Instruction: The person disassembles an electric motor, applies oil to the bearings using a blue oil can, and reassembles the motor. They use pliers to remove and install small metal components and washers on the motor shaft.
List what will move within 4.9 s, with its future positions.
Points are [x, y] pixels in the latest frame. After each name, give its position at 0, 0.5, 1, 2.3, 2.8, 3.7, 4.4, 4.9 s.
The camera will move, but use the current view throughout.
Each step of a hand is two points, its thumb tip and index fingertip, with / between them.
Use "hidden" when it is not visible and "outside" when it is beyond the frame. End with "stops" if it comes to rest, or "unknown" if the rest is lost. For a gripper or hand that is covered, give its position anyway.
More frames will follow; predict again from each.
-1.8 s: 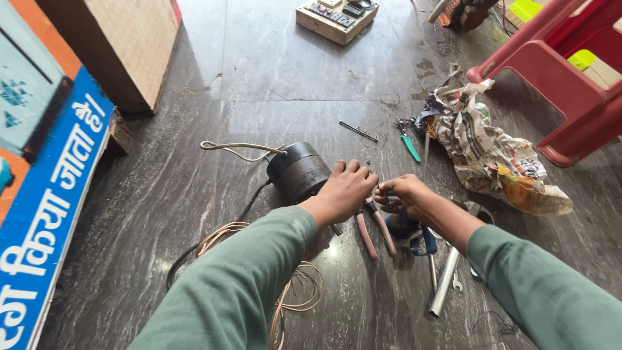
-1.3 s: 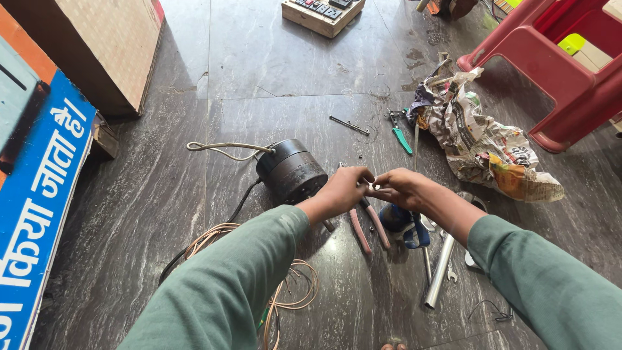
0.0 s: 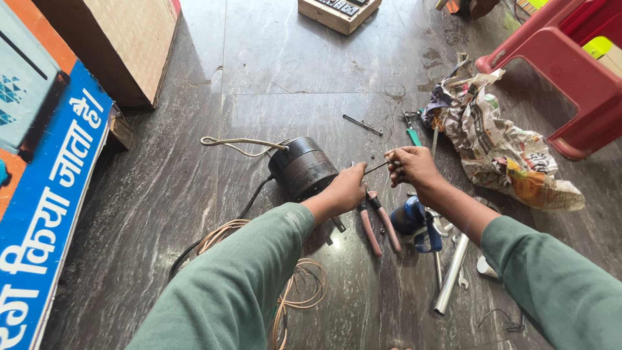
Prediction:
long thin metal bolt: [377, 166] [374, 169] [390, 150] [344, 197] [337, 189] [330, 185] [319, 183] hidden
left hand: [364, 181]/[368, 166] [362, 177]/[366, 181] [352, 213]/[352, 209] [307, 200]/[307, 138] [308, 200]/[307, 137] [303, 203]/[304, 137] [297, 204]/[295, 135] [295, 205]/[290, 136]
right hand: [391, 156]/[385, 161] [376, 162]/[374, 156] [406, 137]/[404, 138] [361, 217]/[354, 216] [345, 197]/[343, 200] [337, 188]/[336, 196] [319, 179]/[321, 168] [309, 184]/[313, 146]

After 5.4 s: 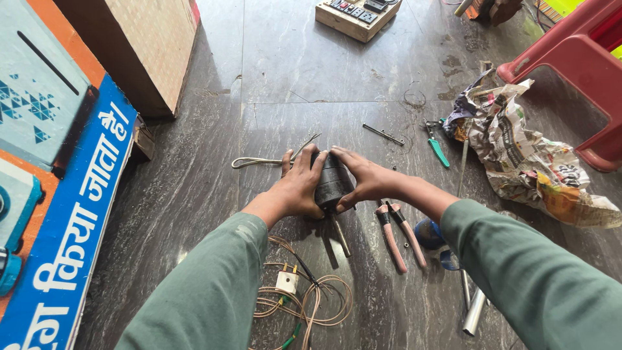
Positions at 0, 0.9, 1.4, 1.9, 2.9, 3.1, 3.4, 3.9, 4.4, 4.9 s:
long thin metal bolt: hidden hidden hidden hidden hidden hidden hidden [304, 120] [375, 241] [366, 227]
left hand: [319, 220]/[324, 150] [336, 217]/[323, 150] [334, 219]/[328, 151] [343, 209]/[326, 150] [332, 202]/[327, 148] [329, 201]/[323, 148] [324, 204]/[320, 150] [325, 202]/[320, 148] [334, 211]/[326, 155] [341, 210]/[327, 157]
right hand: [340, 210]/[332, 145] [378, 228]/[363, 187] [408, 230]/[405, 212] [396, 210]/[396, 193] [329, 153]/[330, 159] [325, 143]/[328, 152] [323, 132]/[328, 144] [318, 85]/[316, 96] [380, 242]/[382, 245] [377, 249]/[374, 254]

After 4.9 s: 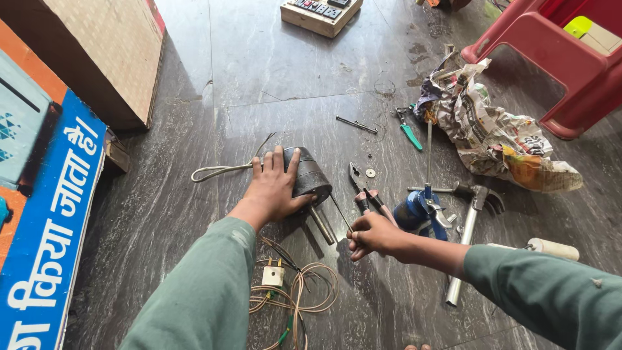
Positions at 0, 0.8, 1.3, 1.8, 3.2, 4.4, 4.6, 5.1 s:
long thin metal bolt: [341, 213] [339, 205] [339, 204] [333, 204] [324, 197] [320, 198] [321, 202] hidden
left hand: [313, 198]/[294, 148] [313, 197]/[295, 148] [313, 197]/[297, 149] [309, 200]/[294, 149] [298, 198]/[290, 148] [296, 199]/[287, 149] [297, 199]/[287, 148] [301, 200]/[287, 149]
right hand: [353, 233]/[351, 238] [349, 215]/[344, 218] [346, 213]/[345, 219] [338, 214]/[336, 220] [324, 195]/[333, 180] [322, 199]/[322, 203] [324, 197]/[323, 203] [356, 228]/[358, 203]

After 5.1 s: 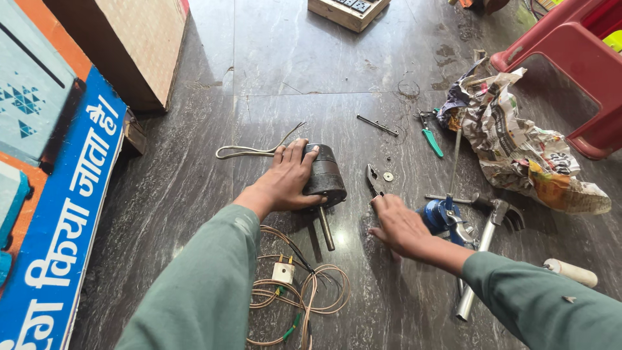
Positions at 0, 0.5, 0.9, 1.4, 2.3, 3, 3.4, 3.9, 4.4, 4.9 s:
black cylindrical electric motor: [321, 176] [312, 176] [311, 174] [309, 171] [308, 169] [304, 166] [305, 167] [314, 167] stops
long thin metal bolt: [377, 125] [377, 125] [377, 125] [377, 125] [377, 125] [377, 125] [377, 125] [377, 125] [373, 128] [357, 146]
pink-handled pliers: [381, 203] [384, 209] [378, 247] [379, 234] [372, 228] [373, 239] [367, 237] [379, 231] stops
left hand: [323, 202]/[313, 147] [333, 202]/[343, 161] [333, 196]/[344, 159] [331, 187]/[341, 153] [329, 185]/[339, 152] [324, 182]/[333, 151] [323, 190]/[336, 151] [312, 196]/[334, 163] [317, 188]/[329, 158] [336, 184]/[333, 162]
right hand: [374, 233]/[378, 208] [378, 212]/[398, 196] [372, 249]/[377, 239] [374, 234]/[381, 228] [367, 226]/[378, 224] [364, 234]/[375, 230] [355, 239]/[376, 224] [387, 155]/[392, 136] [384, 133]/[386, 131] [377, 152]/[378, 157]

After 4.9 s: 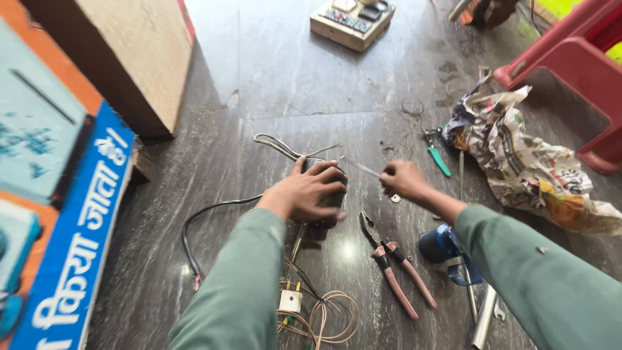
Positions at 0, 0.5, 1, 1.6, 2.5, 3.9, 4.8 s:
long thin metal bolt: [363, 168] [361, 194] [362, 181] [340, 178] [339, 184] [398, 186] [354, 230]
left hand: [342, 214]/[339, 191] [335, 180]/[342, 174] [336, 195]/[336, 186] [320, 164]/[318, 183] [323, 171]/[319, 192] [384, 186]/[379, 187] [335, 220]/[337, 165]
right hand: [383, 177]/[384, 182] [386, 199]/[381, 202] [392, 175]/[386, 175] [369, 179]/[362, 188] [357, 199]/[355, 191] [399, 200]/[403, 202] [357, 242]/[356, 246]

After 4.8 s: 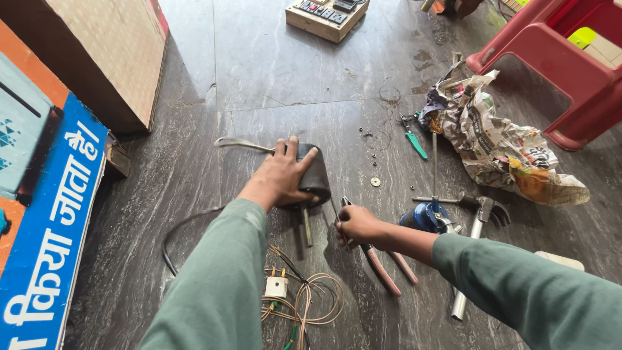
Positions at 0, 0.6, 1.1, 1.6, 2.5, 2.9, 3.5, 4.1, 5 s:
long thin metal bolt: [335, 212] [332, 231] [319, 216] [321, 214] [318, 214] [314, 209] [316, 210] [317, 215] hidden
left hand: [314, 201]/[314, 148] [328, 185]/[306, 136] [330, 178]/[303, 134] [328, 178]/[305, 135] [316, 186]/[277, 134] [313, 186]/[278, 136] [310, 185]/[278, 134] stops
right hand: [338, 223]/[337, 228] [345, 243]/[346, 237] [330, 222]/[336, 213] [336, 225]/[341, 214] [329, 221]/[336, 214] [334, 225]/[326, 210] [339, 236]/[324, 210] [322, 236]/[333, 218] [319, 194]/[324, 190]

